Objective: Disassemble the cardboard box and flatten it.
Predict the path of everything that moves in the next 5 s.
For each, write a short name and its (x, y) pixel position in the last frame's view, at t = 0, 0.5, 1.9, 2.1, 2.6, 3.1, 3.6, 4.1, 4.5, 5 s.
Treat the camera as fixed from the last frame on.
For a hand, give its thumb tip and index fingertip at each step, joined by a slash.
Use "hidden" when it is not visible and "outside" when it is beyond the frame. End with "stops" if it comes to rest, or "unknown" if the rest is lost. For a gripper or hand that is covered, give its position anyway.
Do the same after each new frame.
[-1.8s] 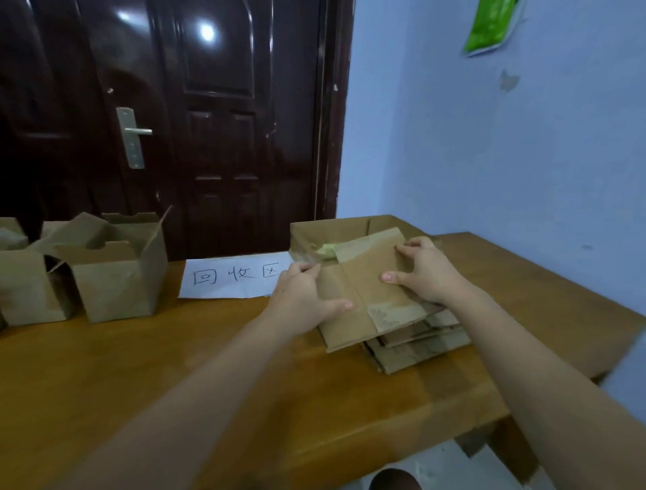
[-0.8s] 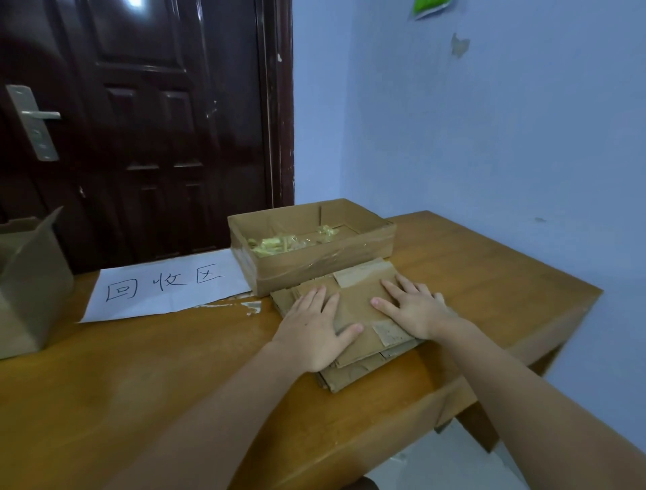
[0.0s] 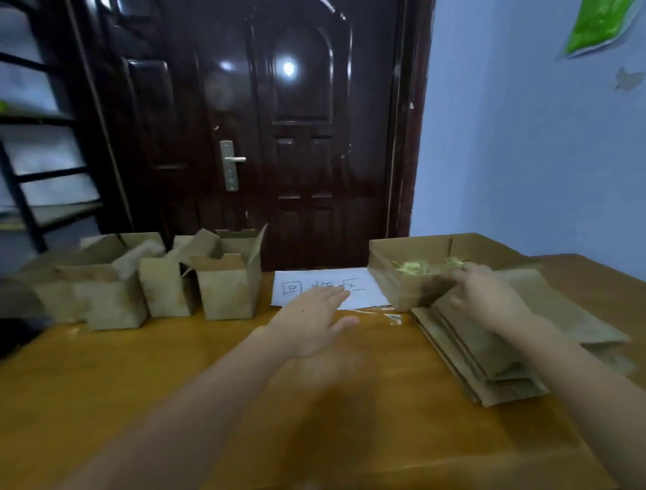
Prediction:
small cardboard box with notched flaps: (228, 275) (228, 275) (287, 313) (289, 315) (284, 322) (284, 321) (293, 325) stops
left hand: (356, 315)/(348, 285) (212, 287)/(201, 253) (298, 327)/(302, 310) (315, 332)/(309, 314) (270, 309)/(261, 270) (268, 312)/(238, 280) (269, 339)/(241, 295) (272, 337)/(255, 271) (276, 337)/(259, 281) (277, 334)/(260, 288)
right hand: (452, 295)/(445, 278) (236, 280)/(236, 245) (309, 320)/(293, 286) (330, 319)/(301, 294) (341, 321)/(312, 300) (299, 324)/(318, 282) (335, 326)/(339, 280) (335, 327)/(336, 281) (326, 327)/(335, 279) (305, 313)/(324, 270)

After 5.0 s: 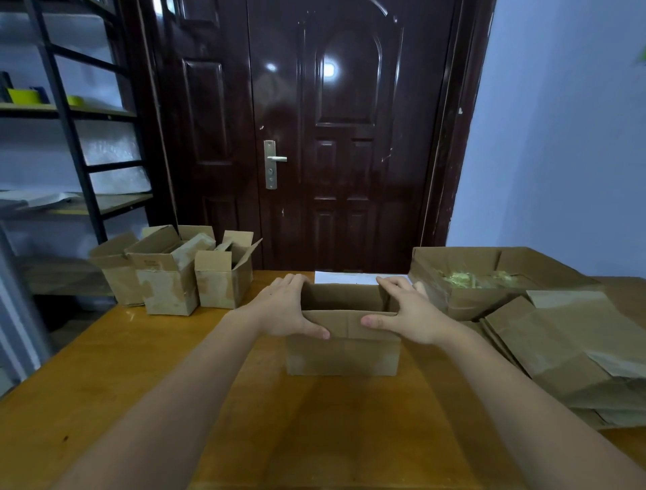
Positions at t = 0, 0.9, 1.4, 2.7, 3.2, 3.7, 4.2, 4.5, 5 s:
small cardboard box with notched flaps: (343, 329) (343, 317) (339, 316) (356, 354) (339, 359) (357, 358) stops
left hand: (331, 335)/(312, 288) (309, 337)/(260, 293) (300, 355)/(279, 298) (331, 358)/(316, 306) (324, 364)/(316, 327) (370, 385)/(347, 337) (362, 381)/(351, 338) (361, 375)/(353, 340) (378, 380)/(360, 338)
right hand: (363, 318)/(377, 276) (396, 333)/(433, 295) (376, 364)/(384, 301) (400, 302)/(405, 300) (382, 302)/(386, 285) (372, 386)/(367, 338) (370, 385)/(367, 338) (374, 388)/(367, 335) (378, 395)/(376, 325)

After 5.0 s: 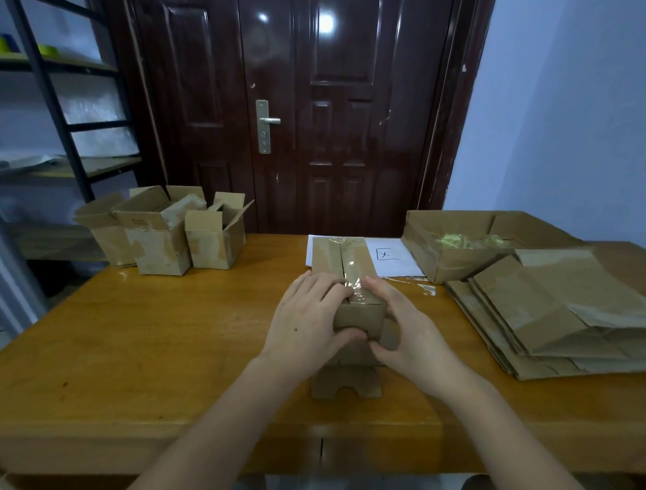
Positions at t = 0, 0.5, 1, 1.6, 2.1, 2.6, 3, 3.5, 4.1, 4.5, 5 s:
strip of clear packing tape: (347, 273) (347, 273) (347, 273) (347, 273) (347, 273) (340, 273) (341, 273) (340, 269) stops
left hand: (365, 331)/(349, 292) (359, 321)/(348, 292) (364, 334)/(346, 288) (346, 320)/(353, 289) (338, 309)/(345, 309) (343, 319)/(350, 299) (332, 299)/(343, 298) (341, 304)/(347, 290) (332, 300)/(324, 277) (371, 316)/(326, 276) (339, 316)/(324, 268)
right hand: (365, 344)/(365, 278) (363, 339)/(362, 280) (362, 331)/(353, 323) (369, 314)/(359, 311) (355, 316)/(346, 301) (359, 307)/(350, 300) (350, 304)/(346, 289) (349, 297)/(351, 303) (339, 289)/(329, 293) (325, 277)/(328, 277) (331, 269)/(330, 272)

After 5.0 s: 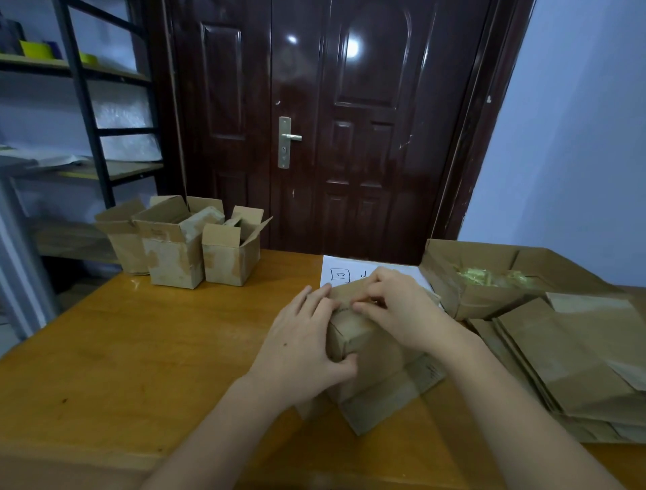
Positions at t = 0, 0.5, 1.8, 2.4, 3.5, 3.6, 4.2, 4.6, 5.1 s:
small cardboard box with notched flaps: (368, 346) (368, 345) (366, 336) (364, 335) (349, 327) stops
strip of clear packing tape: (359, 299) (368, 292) (403, 278) (422, 274) (421, 290) (418, 291) (463, 278) (474, 276) (471, 276)
left hand: (359, 354)/(345, 299) (375, 324)/(345, 293) (371, 327)/(347, 288) (365, 328)/(344, 288) (409, 316)/(391, 272) (409, 316)/(391, 271) (410, 317)/(391, 270) (409, 317)/(391, 269) (408, 316)/(378, 275)
right hand: (353, 301)/(350, 304) (363, 296)/(365, 303) (404, 279)/(403, 285) (421, 271)/(422, 276) (415, 295)/(413, 291) (414, 296)/(406, 289) (462, 279)/(460, 273) (482, 275)/(477, 279) (474, 280)/(469, 270)

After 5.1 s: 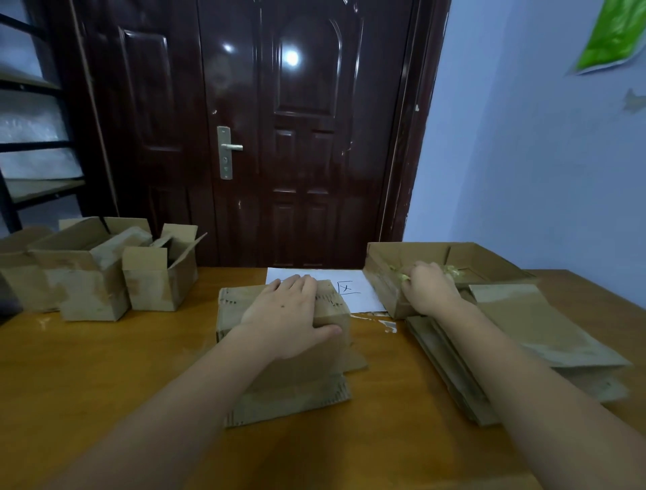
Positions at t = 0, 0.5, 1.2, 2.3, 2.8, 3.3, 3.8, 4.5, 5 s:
small cardboard box with notched flaps: (284, 346) (285, 348) (280, 346) (279, 331) (281, 338) (285, 344) stops
left hand: (342, 325)/(313, 285) (281, 333)/(270, 282) (269, 327)/(269, 309) (284, 314)/(264, 266) (286, 333)/(265, 276) (291, 340)/(272, 282) (293, 338)/(286, 316) (234, 301)/(225, 291) (279, 305)/(257, 277)
right hand: (406, 280)/(402, 271) (288, 321)/(289, 277) (307, 326)/(298, 311) (298, 341)/(302, 308) (279, 336)/(291, 277) (288, 349)/(288, 279) stops

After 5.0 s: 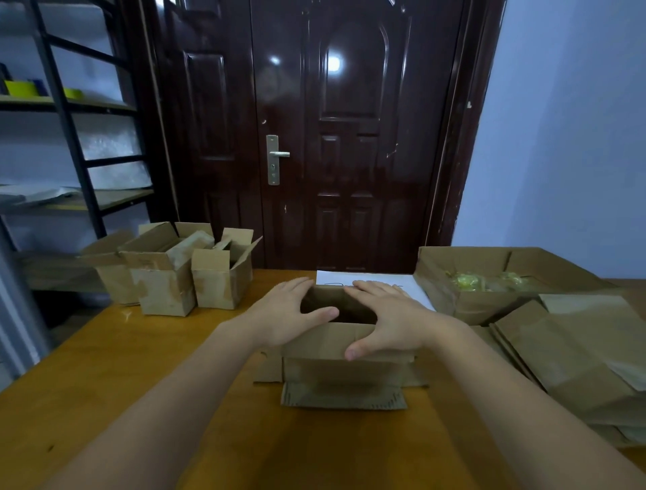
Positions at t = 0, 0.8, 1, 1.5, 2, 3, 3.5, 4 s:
small cardboard box with notched flaps: (341, 346) (344, 345) (344, 345) (340, 350) (342, 362) (375, 378) (372, 365) (362, 380)
left hand: (339, 308)/(313, 279) (335, 309)/(311, 280) (334, 308)/(312, 280) (342, 331)/(324, 285) (360, 352)/(355, 318) (356, 353)/(339, 326) (332, 321)/(339, 290) (336, 337)/(327, 303)
right hand: (345, 351)/(343, 285) (396, 333)/(399, 292) (400, 329)/(401, 295) (400, 316)/(410, 290) (382, 294)/(387, 280) (399, 310)/(409, 294) (426, 272)/(426, 265) (390, 350)/(401, 314)

